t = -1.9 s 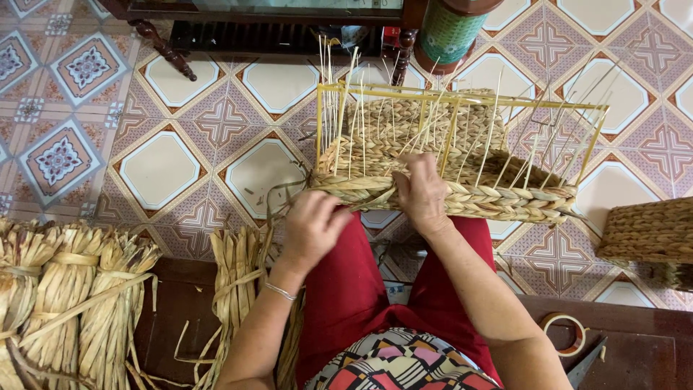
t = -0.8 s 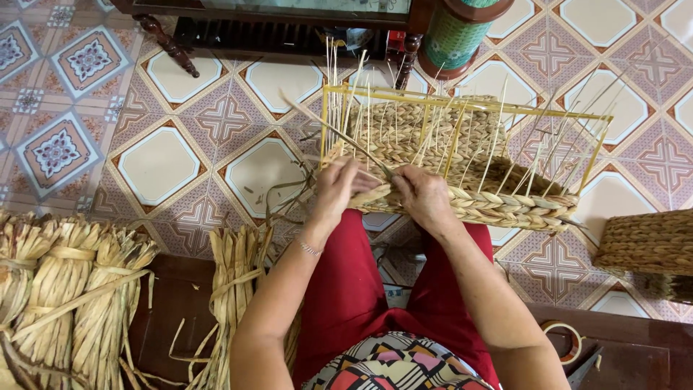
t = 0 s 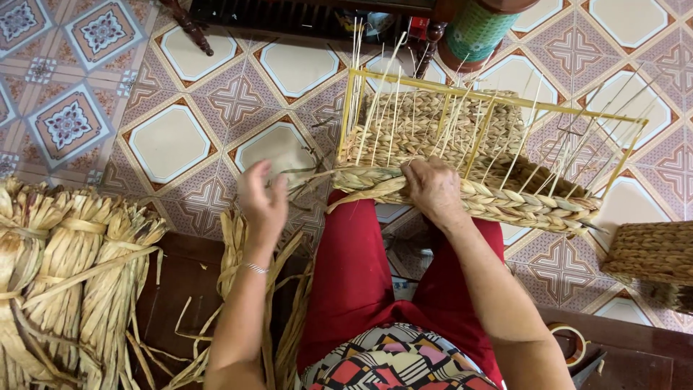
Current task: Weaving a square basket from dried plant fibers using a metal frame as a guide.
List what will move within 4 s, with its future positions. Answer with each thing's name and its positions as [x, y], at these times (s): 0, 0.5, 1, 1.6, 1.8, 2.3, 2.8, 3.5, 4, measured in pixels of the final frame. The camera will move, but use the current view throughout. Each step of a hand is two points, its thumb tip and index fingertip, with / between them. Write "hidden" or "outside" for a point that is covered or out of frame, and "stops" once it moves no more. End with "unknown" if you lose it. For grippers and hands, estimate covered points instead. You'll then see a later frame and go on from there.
dried fiber strand: hidden [273, 227] [261, 248] [323, 194] [316, 191] [318, 186] [298, 205] [375, 227] [354, 236]
left hand: [286, 173]/[276, 164] [290, 246]/[287, 242] [240, 198]/[244, 194] [410, 183]/[404, 176] [401, 183]/[404, 183] [360, 205]/[360, 198] [375, 180]/[374, 176] [371, 184]/[384, 187] [351, 179]/[348, 174]
right hand: [403, 168]/[414, 176] [410, 173]/[421, 179] [415, 178]/[424, 169] [422, 193]/[426, 189] [419, 181]/[426, 178] [404, 171]/[400, 167] [403, 181]/[404, 176] [402, 173]/[400, 172] [397, 172]/[403, 177]

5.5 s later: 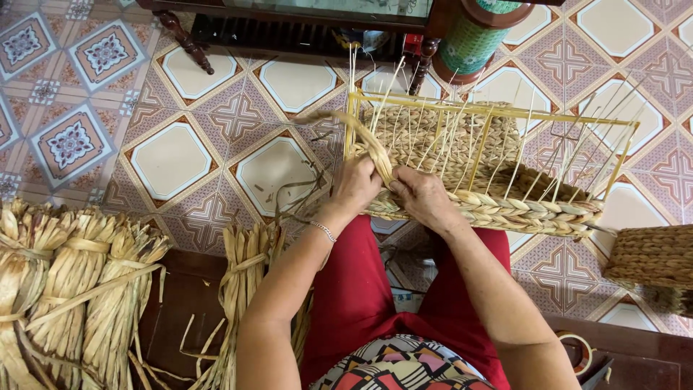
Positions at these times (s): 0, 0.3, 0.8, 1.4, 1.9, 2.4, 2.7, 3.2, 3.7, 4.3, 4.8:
left hand: [382, 167]/[383, 163] [345, 166]/[363, 168] [340, 187]/[333, 175] [347, 213]/[351, 208] [368, 192]/[367, 188] [357, 160]/[362, 160] [325, 188]/[343, 201] [342, 183]/[333, 184] [357, 212]/[337, 198] [344, 161]/[339, 157] [346, 155]/[356, 134]
right hand: [390, 183]/[391, 183] [388, 178]/[388, 174] [379, 181]/[385, 186] [375, 175]/[374, 172] [375, 179]/[378, 181] [380, 178]/[381, 178] [374, 174]/[373, 171] [369, 175]/[374, 180] [367, 168]/[375, 154] [359, 169]/[362, 162] [347, 168]/[356, 170]

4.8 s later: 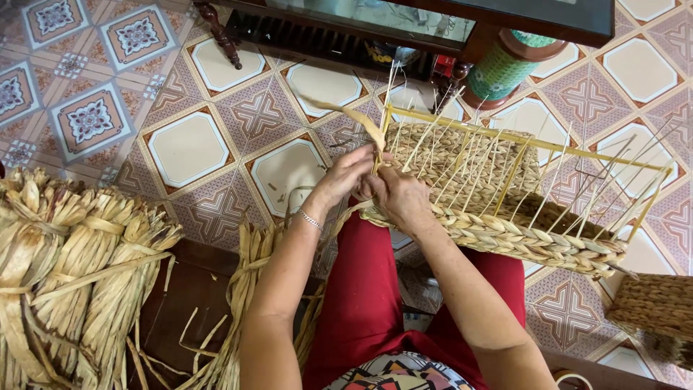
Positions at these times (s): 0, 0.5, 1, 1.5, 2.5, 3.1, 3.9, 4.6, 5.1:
partly woven basket on metal frame: [507, 191] [505, 188] [505, 190] [502, 189] [503, 190] [506, 189] [508, 195] [514, 204] [511, 202]
left hand: [370, 163]/[383, 144] [333, 162]/[344, 158] [313, 160]/[326, 171] [350, 184]/[360, 186] [359, 182]/[361, 181] [368, 169]/[354, 162] [378, 180]/[386, 181] [390, 208]/[377, 208] [399, 203]/[393, 199]
right hand: [371, 176]/[378, 179] [381, 174]/[380, 169] [370, 171]/[376, 173] [389, 170]/[387, 185] [399, 195]/[410, 195] [376, 210]/[385, 204] [387, 177]/[395, 159] [438, 238]/[439, 233] [426, 266]/[444, 259]

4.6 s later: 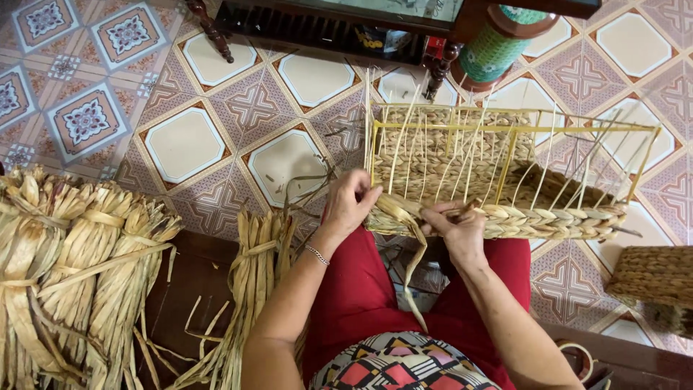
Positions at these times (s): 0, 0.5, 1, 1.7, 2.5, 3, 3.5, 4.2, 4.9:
left hand: [381, 188]/[368, 189] [389, 183]/[384, 179] [386, 210]/[386, 199] [383, 205]/[378, 207] [386, 188]/[396, 190] [407, 218]/[392, 204] [397, 198]/[392, 191] [400, 187]/[399, 180] [399, 207]/[416, 196]
right hand: [428, 212]/[429, 208] [418, 240]/[435, 232] [436, 169]/[425, 165] [404, 188]/[422, 184] [421, 210]/[428, 202] [409, 199]/[434, 191] [423, 199]/[431, 187] [416, 205]/[425, 207] [446, 189]/[452, 185]

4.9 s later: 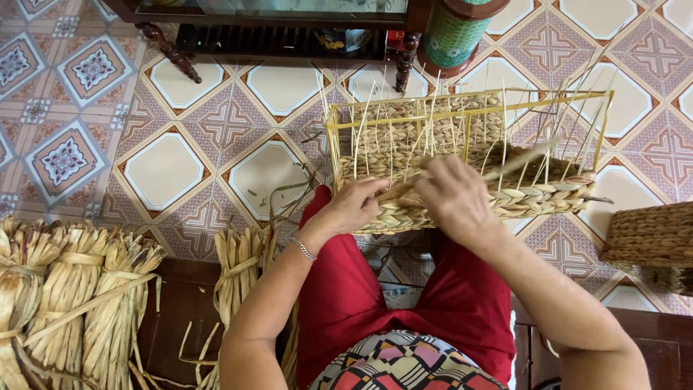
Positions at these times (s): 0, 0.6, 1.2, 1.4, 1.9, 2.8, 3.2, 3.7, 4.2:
left hand: [374, 205]/[390, 191] [386, 199]/[386, 191] [388, 179]/[383, 159] [379, 183]/[391, 171] [403, 211]/[396, 198] [397, 183]/[391, 184] [347, 182]/[344, 167] [243, 257]/[242, 251] [237, 256]/[239, 254]
right hand: [413, 183]/[418, 178] [406, 191]/[416, 180] [415, 203]/[419, 198] [420, 206]/[421, 194] [434, 176]/[432, 179] [417, 191]/[439, 193] [421, 191]/[441, 190] [425, 187]/[439, 188] [428, 184]/[442, 185]

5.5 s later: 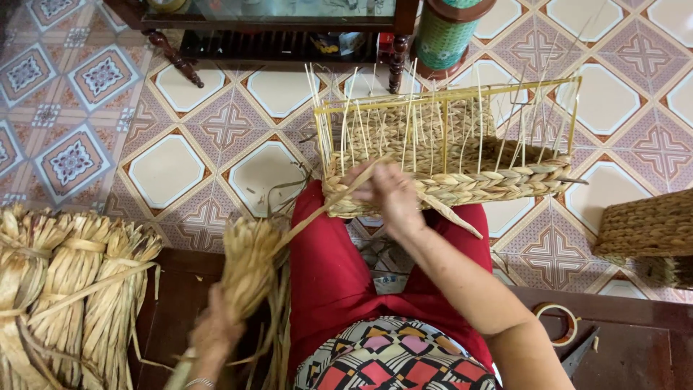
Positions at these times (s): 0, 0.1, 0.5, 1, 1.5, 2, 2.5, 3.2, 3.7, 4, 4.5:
small bundle of dried fibers: [240, 287] [223, 306] [218, 309] stops
dried fiber strand: [330, 203] [343, 194] [538, 202] [398, 175] [478, 182] [403, 179] [412, 184] [418, 173] hidden hidden hidden
left hand: [237, 330]/[213, 286] [215, 348]/[191, 303] [222, 312]/[189, 288] [386, 177]/[382, 157] [385, 191]/[379, 194] [388, 166]/[382, 157] [396, 171]/[398, 171] [407, 178]/[402, 179] [395, 175]/[392, 177] [399, 165]/[400, 139] [408, 198]/[412, 170]
right hand: [376, 161]/[360, 171] [416, 142]/[396, 150] [606, 90]/[600, 86] [414, 173]/[419, 175] [394, 181]/[404, 175] [411, 183]/[414, 180] [430, 195]/[438, 189] [433, 170]/[433, 174] [420, 187]/[437, 181] [426, 207]/[443, 191] [464, 175]/[468, 172]

